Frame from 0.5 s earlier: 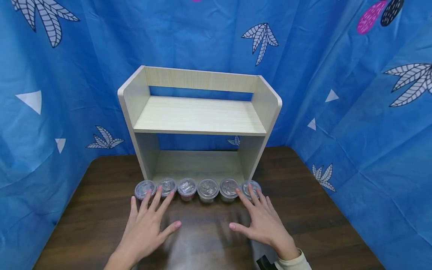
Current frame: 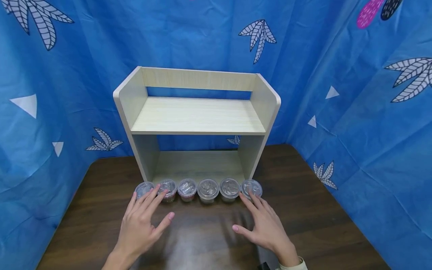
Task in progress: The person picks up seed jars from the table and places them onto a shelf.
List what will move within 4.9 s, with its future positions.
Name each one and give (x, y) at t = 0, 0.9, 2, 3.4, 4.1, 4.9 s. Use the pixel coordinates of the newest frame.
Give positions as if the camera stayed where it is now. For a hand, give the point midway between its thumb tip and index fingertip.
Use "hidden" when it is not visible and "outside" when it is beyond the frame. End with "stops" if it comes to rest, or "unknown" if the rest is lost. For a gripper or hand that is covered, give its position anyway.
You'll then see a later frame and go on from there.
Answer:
left hand: (167, 203) (152, 189) (139, 174) (129, 157) (125, 149) (122, 140)
right hand: (236, 211) (247, 207) (258, 203) stops

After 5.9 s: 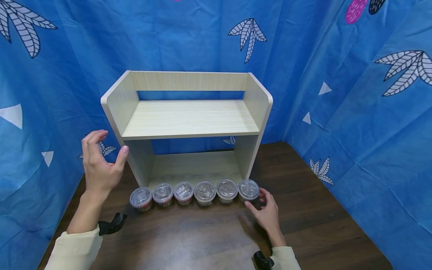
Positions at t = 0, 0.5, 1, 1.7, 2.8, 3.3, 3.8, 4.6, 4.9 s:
left hand: (111, 139) (108, 135) (105, 130) (105, 127) (100, 120) (104, 116) (106, 112) (109, 104) (111, 103)
right hand: (253, 197) (253, 196) (253, 194) (252, 193) (251, 191) stops

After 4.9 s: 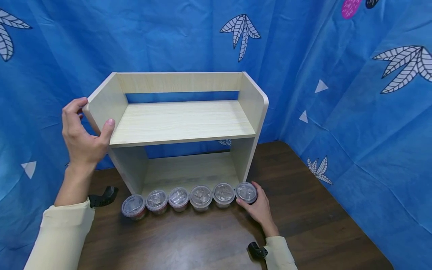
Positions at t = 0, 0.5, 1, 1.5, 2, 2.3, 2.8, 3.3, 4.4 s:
clear plastic seed jar with lid and pale yellow label: (246, 194) (246, 194) (246, 194) (246, 194) (247, 194) (248, 192) (251, 192) (249, 189) (250, 183)
left hand: (94, 109) (94, 110) (96, 109) (88, 108) stops
right hand: (246, 193) (245, 192) (245, 193) (246, 193) (247, 193) (247, 192) (249, 190) (249, 187) (250, 181)

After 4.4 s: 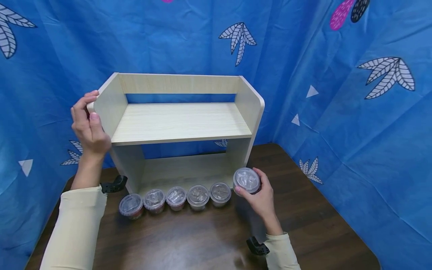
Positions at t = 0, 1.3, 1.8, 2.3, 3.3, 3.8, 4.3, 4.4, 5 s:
clear plastic seed jar with lid and pale yellow label: (246, 181) (247, 168) (244, 162) (245, 154) (244, 138) (240, 132) (236, 129) (236, 128) (234, 125)
right hand: (246, 179) (246, 165) (244, 158) (244, 150) (243, 132) (238, 126) (236, 123) (236, 123) (235, 119)

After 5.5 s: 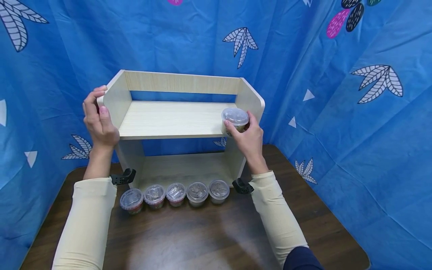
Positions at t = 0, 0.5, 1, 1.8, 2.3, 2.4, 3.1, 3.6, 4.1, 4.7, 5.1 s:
right hand: (236, 116) (236, 113) (236, 111) (236, 110) (242, 108) (243, 109) (248, 119) (249, 123) (247, 133) (243, 142) (240, 148)

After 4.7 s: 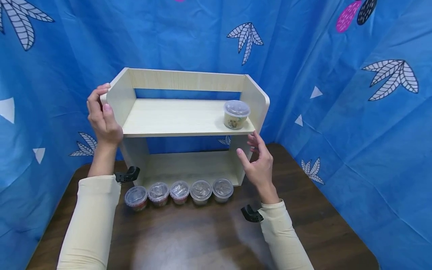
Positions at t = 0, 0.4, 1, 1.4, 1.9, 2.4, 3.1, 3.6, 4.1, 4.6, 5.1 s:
right hand: (246, 140) (243, 146) (240, 154) (237, 158) (236, 162) (236, 166) (234, 174) (233, 177) (232, 180) (231, 182) (230, 184)

